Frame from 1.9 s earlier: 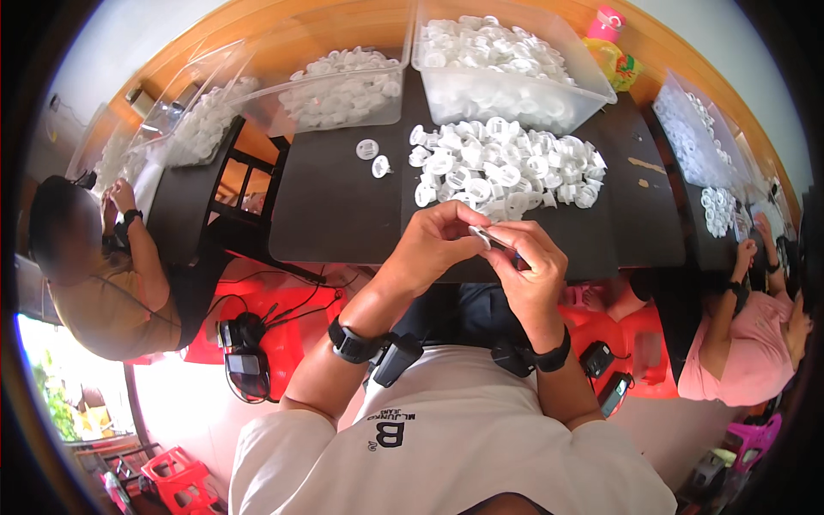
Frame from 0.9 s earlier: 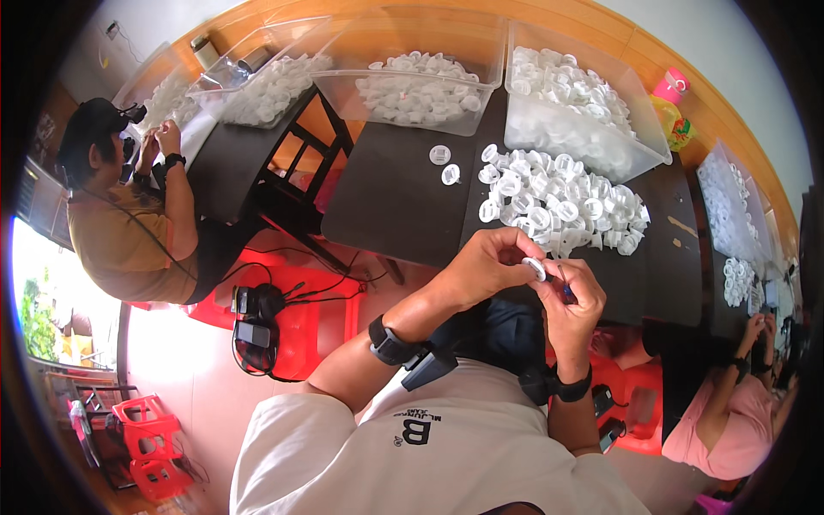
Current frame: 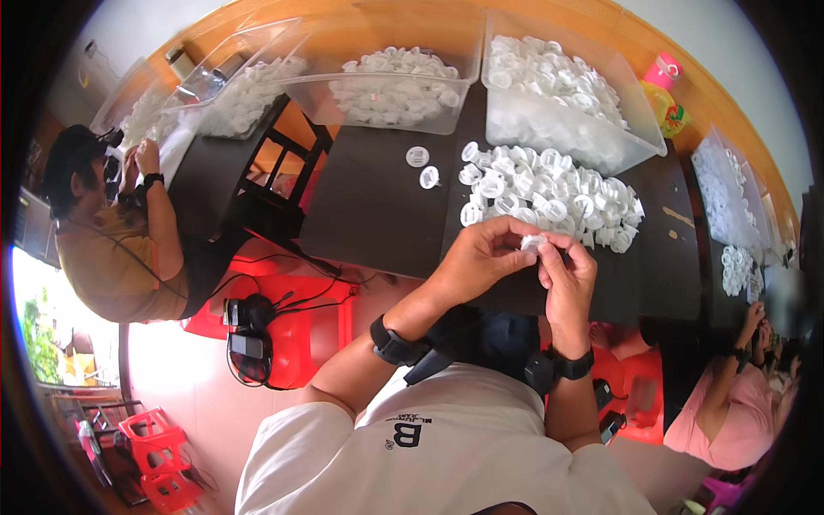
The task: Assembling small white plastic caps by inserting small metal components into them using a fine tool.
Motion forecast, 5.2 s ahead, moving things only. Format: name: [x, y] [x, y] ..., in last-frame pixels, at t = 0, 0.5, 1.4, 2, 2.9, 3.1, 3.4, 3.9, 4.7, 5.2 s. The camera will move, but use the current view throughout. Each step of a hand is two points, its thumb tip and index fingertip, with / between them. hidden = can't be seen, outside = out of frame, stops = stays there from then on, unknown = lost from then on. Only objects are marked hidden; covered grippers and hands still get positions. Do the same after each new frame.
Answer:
white plastic cap: [533, 243] [512, 226] [517, 230] [520, 232] [519, 234] [520, 239] [522, 246] [520, 239] [519, 232] [517, 230]
thin metal hand tool: [564, 255] [564, 216] [541, 237] [535, 239] [535, 242] [532, 242] [533, 245] [534, 241] [554, 220] [531, 247]
left hand: [532, 257]/[538, 235] [512, 239]/[513, 222] [517, 243]/[521, 217] [518, 244]/[523, 217] [516, 247]/[522, 219] [519, 251]/[526, 223] [519, 255]/[525, 231] [520, 246]/[523, 225] stops
right hand: [543, 243]/[539, 236] [559, 227]/[536, 226] [559, 270]/[551, 237] [551, 263]/[540, 234] [553, 265]/[536, 236] [561, 268]/[541, 239] [563, 274]/[543, 248] [565, 262]/[551, 245] [553, 242]/[554, 227] [551, 277]/[535, 243]

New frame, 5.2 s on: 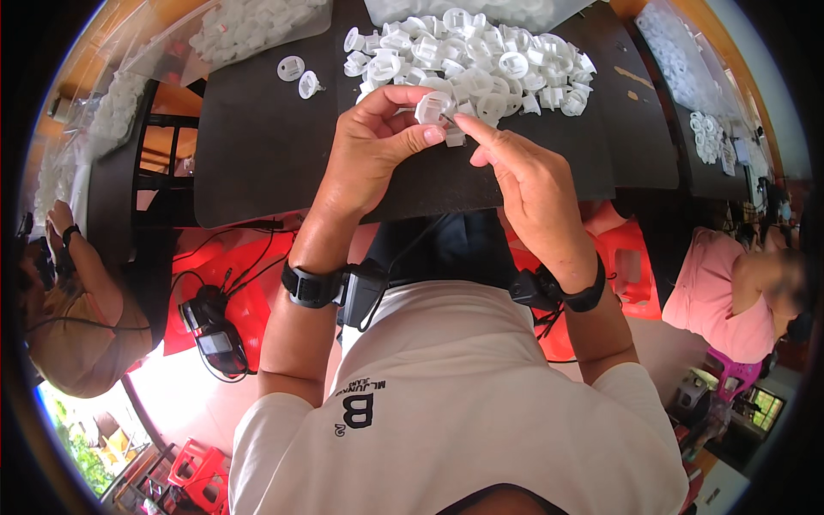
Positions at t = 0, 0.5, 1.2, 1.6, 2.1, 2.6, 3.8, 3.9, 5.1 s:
thin metal hand tool: [457, 125] [456, 123] [453, 120] [447, 121] [463, 117] [451, 119] [453, 108] [454, 107] hidden
right hand: [496, 158]/[461, 118] [496, 156]/[463, 114] [495, 150]/[458, 111] [494, 153]/[451, 112] [510, 147]/[468, 106] [497, 149]/[456, 110] [510, 139]/[461, 104] [512, 137]/[462, 102] [495, 140]/[464, 113]

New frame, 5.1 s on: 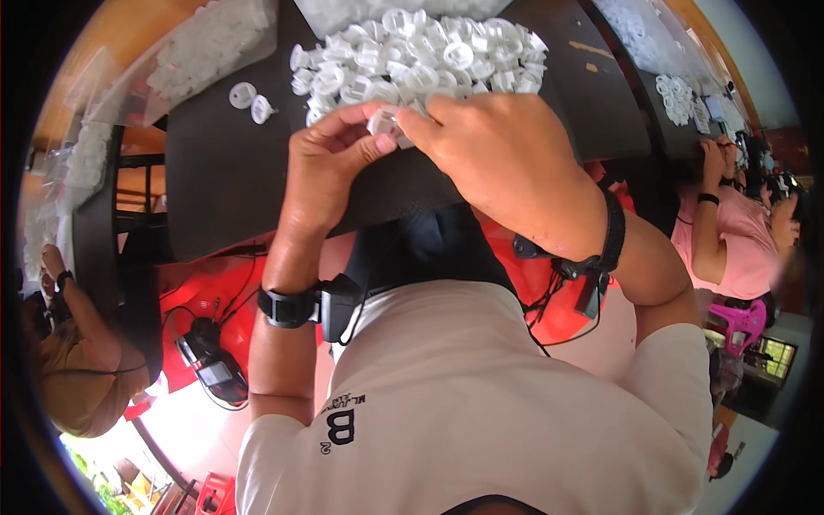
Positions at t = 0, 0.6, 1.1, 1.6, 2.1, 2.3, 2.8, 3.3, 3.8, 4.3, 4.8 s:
white plastic cap: [385, 124] [373, 121] [359, 118] [375, 122] stops
thin metal hand tool: hidden [645, 152] [562, 157] [493, 167] [398, 116] [394, 119] [394, 118] [396, 114] [398, 111] [400, 107] [421, 127]
left hand: [392, 140]/[388, 108] [377, 135]/[376, 100] [362, 134]/[358, 97] [374, 137]/[370, 102] [376, 134]/[373, 98] [379, 135]/[375, 99] [383, 139]/[377, 100] unknown
right hand: [446, 139]/[411, 118] [570, 232]/[547, 230] unknown

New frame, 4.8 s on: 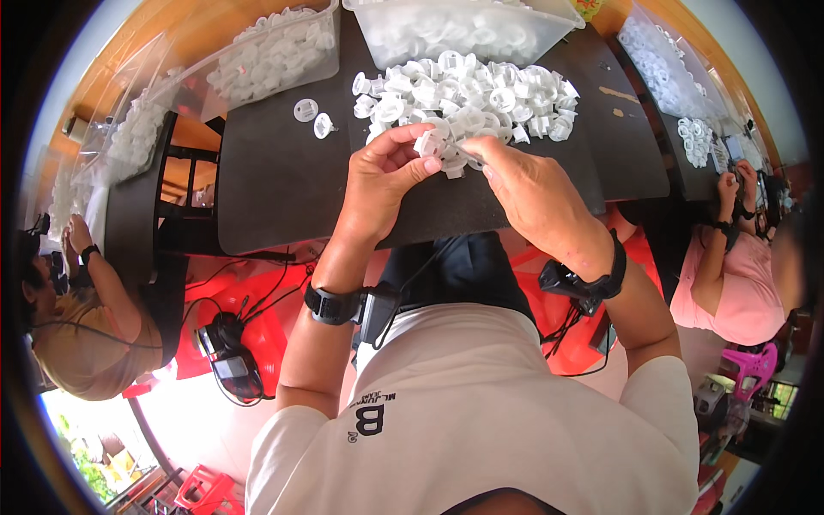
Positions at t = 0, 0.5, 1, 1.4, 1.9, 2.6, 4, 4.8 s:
white plastic cap: [305, 109] [305, 109] [305, 109] [305, 109] [305, 109] [305, 109] [305, 109] [331, 127]
thin metal hand tool: [469, 156] [449, 156] [449, 154] [447, 152] [448, 157] hidden [528, 121] [536, 132]
left hand: [438, 164]/[432, 128] [440, 163]/[435, 128] [442, 163]/[436, 128] [441, 164]/[436, 129] [443, 167]/[437, 134] [451, 161]/[445, 132] [331, 124]/[319, 88] [349, 129]/[346, 103]
right hand: [494, 173]/[471, 146] [489, 181]/[458, 147] [488, 177]/[457, 144] [487, 175]/[453, 141] [492, 178]/[454, 147] [524, 149]/[517, 98] [538, 128]/[526, 122] [530, 132]/[523, 121]

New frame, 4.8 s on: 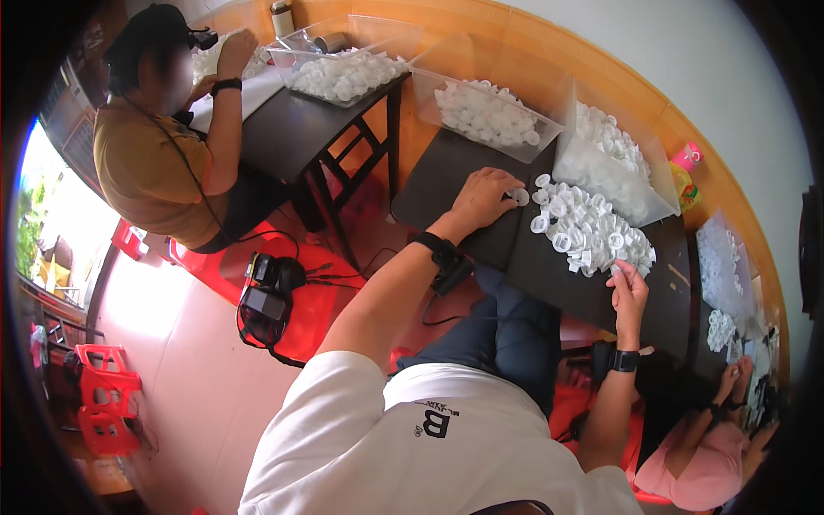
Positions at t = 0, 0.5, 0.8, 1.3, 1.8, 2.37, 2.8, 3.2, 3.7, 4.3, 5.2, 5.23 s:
white plastic cap: [511, 194] [511, 190] [512, 193] [506, 177] [597, 250] [598, 260] [587, 261] [583, 266] stops
thin metal hand tool: [619, 273] [630, 277] [625, 279] [616, 283] [612, 267] [613, 268] [613, 275] [607, 279] stops
left hand: [512, 204]/[520, 186] [508, 205]/[516, 182] [504, 205]/[514, 185] [505, 194]/[504, 163] [585, 268]/[595, 244] [585, 271]/[589, 254] [580, 267]/[587, 259] [582, 274]/[586, 264] [579, 275]/[582, 267] stops
right hand: [616, 271]/[614, 262] [631, 280]/[626, 268] [614, 288]/[609, 279] [611, 285]/[607, 276] [592, 267]/[592, 254] [593, 271]/[595, 261] [593, 274]/[595, 265] [583, 279]/[587, 269] [577, 282]/[585, 268] [575, 283]/[584, 268] stops

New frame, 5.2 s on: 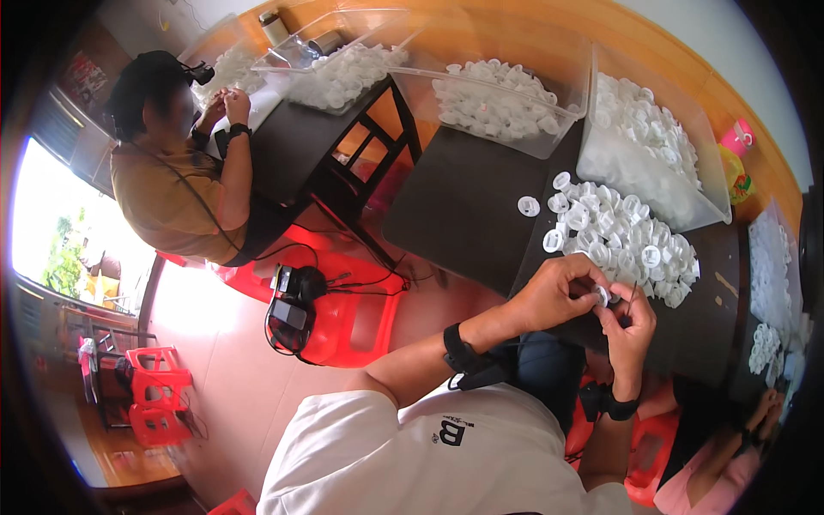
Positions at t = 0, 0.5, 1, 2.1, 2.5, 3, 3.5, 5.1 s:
thin metal hand tool: [631, 300] [627, 299] [625, 303] [623, 311] [613, 293] [616, 303] [614, 305] [627, 320]
left hand: [595, 297]/[602, 286] [592, 292]/[598, 283] [591, 290]/[597, 283] [592, 295]/[600, 286] [585, 284]/[591, 276] [581, 282]/[593, 275] [585, 283]/[591, 277] [597, 297]/[605, 276]

